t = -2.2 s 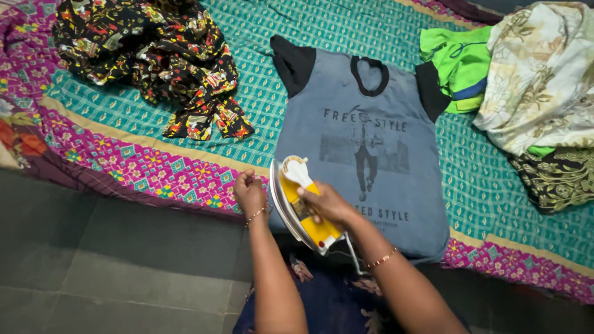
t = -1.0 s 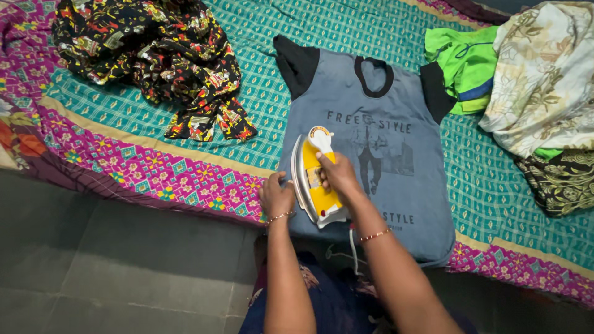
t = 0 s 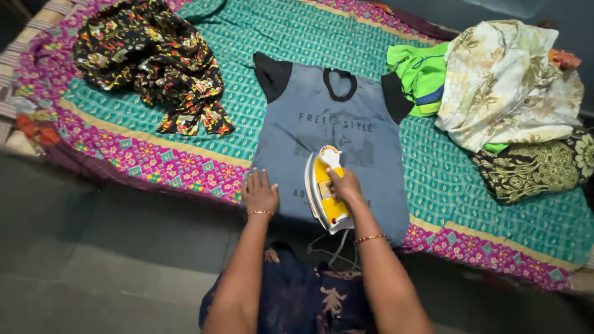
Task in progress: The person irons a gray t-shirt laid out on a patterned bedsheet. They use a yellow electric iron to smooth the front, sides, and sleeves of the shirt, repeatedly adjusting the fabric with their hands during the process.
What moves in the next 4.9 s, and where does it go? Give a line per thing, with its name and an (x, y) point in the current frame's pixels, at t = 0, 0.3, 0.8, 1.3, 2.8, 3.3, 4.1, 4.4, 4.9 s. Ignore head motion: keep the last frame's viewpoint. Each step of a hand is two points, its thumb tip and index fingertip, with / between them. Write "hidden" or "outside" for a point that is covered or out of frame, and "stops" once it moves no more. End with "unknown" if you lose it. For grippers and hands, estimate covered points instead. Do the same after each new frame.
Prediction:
yellow and white electric iron: (327, 190) (335, 184) (329, 183) (345, 175) (369, 193) (376, 192) (336, 180) (339, 172) (351, 160)
gray t-shirt with black sleeves: (334, 148) (334, 148) (321, 146) (319, 145) (322, 141) (324, 143) stops
left hand: (278, 186)/(264, 171) (337, 190)/(322, 176) (334, 182)/(319, 160) (337, 171)/(334, 151) (371, 189)/(364, 175) (385, 186)/(370, 176) (338, 167)/(320, 163) (342, 160)/(324, 155) (355, 147)/(339, 141)
right hand: (328, 169)/(329, 178) (344, 176)/(345, 170) (383, 211)/(405, 201) (391, 214)/(407, 206) (391, 213)/(399, 204) stops

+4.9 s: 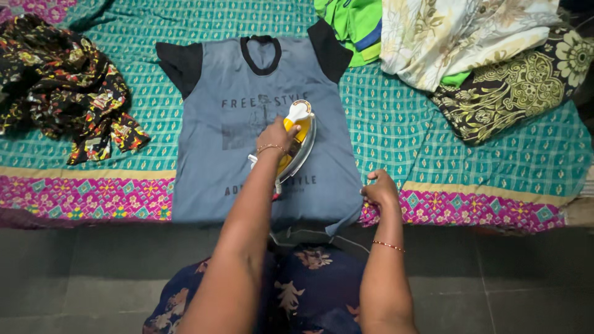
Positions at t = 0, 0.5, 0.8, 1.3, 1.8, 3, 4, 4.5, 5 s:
yellow and white electric iron: (292, 145) (292, 164) (297, 187) (323, 165) (332, 158) (409, 163) stops
gray t-shirt with black sleeves: (266, 131) (267, 130) (268, 129) (266, 128) (267, 128) (267, 128) (276, 143) (273, 181) (276, 190)
left hand: (298, 127)/(282, 124) (302, 153)/(286, 148) (309, 178)/(292, 171) (337, 153)/(320, 148) (346, 147)/(327, 143) (248, 156)/(229, 142) (200, 214)/(192, 213) (174, 233)/(170, 226) (183, 253)/(176, 244)
right hand: (362, 191)/(369, 178) (363, 191)/(369, 176) (364, 193)/(371, 178) (359, 191)/(370, 177) (369, 183)/(378, 172) (348, 181)/(357, 170) (376, 212)/(377, 202) (388, 244)/(394, 231) (392, 259)/(398, 236)

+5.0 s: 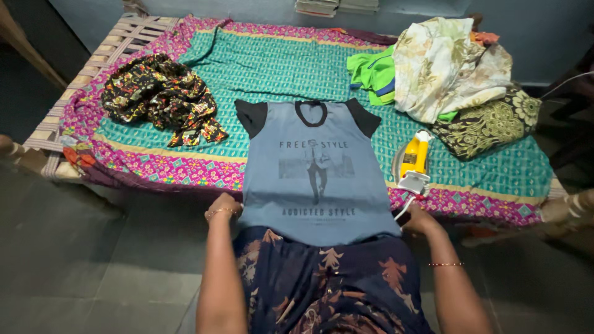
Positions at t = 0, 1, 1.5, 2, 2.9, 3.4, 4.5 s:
yellow and white electric iron: (412, 162) (425, 169) (389, 186) (346, 185) (280, 166) (274, 163) (283, 156)
left hand: (240, 206)/(232, 203) (254, 179)/(244, 177) (250, 179)/(240, 177) (247, 179)/(243, 180) (244, 176)/(243, 176) (244, 174)/(243, 174) (257, 171)/(250, 168)
right hand: (401, 228)/(405, 213) (425, 159)/(430, 157) (400, 184)/(398, 178) (352, 183)/(350, 178) (275, 148)/(279, 155) (269, 144)/(273, 151) (283, 134)/(284, 142)

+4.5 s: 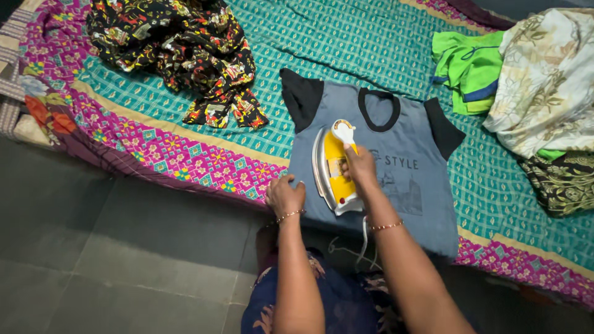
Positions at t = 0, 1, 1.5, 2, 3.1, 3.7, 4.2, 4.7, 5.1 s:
yellow and white electric iron: (337, 169) (392, 221) (390, 187) (392, 172) (424, 190) (416, 165) (448, 199) (454, 200) (446, 177)
left hand: (301, 184)/(292, 177) (317, 184)/(303, 171) (344, 203)/(346, 189) (345, 204)/(346, 188) (382, 215)/(370, 185) stops
right hand: (346, 145)/(342, 153) (401, 200)/(396, 205) (399, 165)/(395, 171) (400, 149)/(398, 158) (431, 169)/(428, 178) (423, 145)/(422, 151) (459, 179)/(461, 184) (467, 180)/(461, 190) (457, 158)/(449, 168)

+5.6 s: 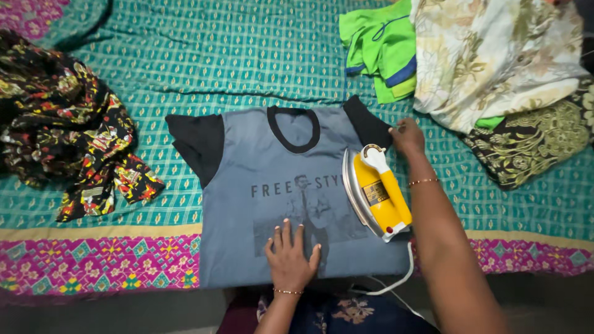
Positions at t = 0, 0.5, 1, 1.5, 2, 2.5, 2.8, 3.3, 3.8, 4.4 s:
yellow and white electric iron: (376, 193) (376, 193) (375, 193) (344, 145) (359, 141) (396, 142) (395, 126) (400, 141) (404, 191) (349, 235)
left hand: (316, 245)/(298, 225) (317, 244)/(299, 224) (319, 246)/(300, 226) (319, 247)/(300, 227) (319, 247)/(300, 227) (319, 248)/(300, 228) (318, 247)/(299, 227) (319, 246)/(300, 225) (322, 245)/(303, 223) (275, 233)/(253, 219)
right hand: (390, 130)/(400, 124) (416, 149)/(429, 138) (378, 178)/(380, 184) (348, 130)/(353, 137) (364, 126)/(377, 125) (404, 126)/(417, 127) (402, 111)/(420, 101) (407, 129)/(420, 119) (410, 177)/(410, 175) (351, 226)/(349, 211)

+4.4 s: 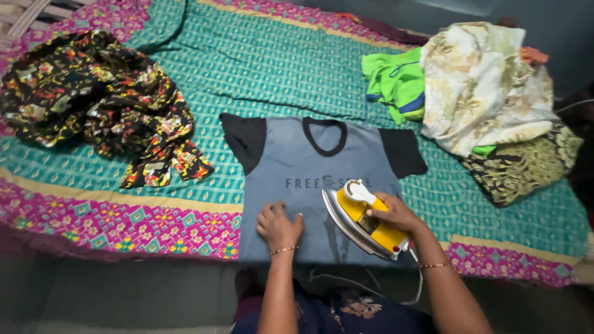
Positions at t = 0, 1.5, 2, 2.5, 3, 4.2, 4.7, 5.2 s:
yellow and white electric iron: (366, 220) (283, 134) (295, 158) (321, 180) (310, 183) (302, 160) (309, 149) (332, 170)
left hand: (301, 216)/(283, 203) (290, 207)/(281, 199) (290, 209)/(280, 200) (290, 210)/(276, 200) (277, 209)/(250, 199) (276, 209)/(253, 202) stops
right hand: (367, 213)/(365, 202) (280, 115)/(283, 123) (291, 142)/(296, 147) (319, 163)/(323, 166) (310, 173)/(314, 168) (302, 152)/(305, 151) (309, 134)/(312, 137) (332, 157)/(334, 157)

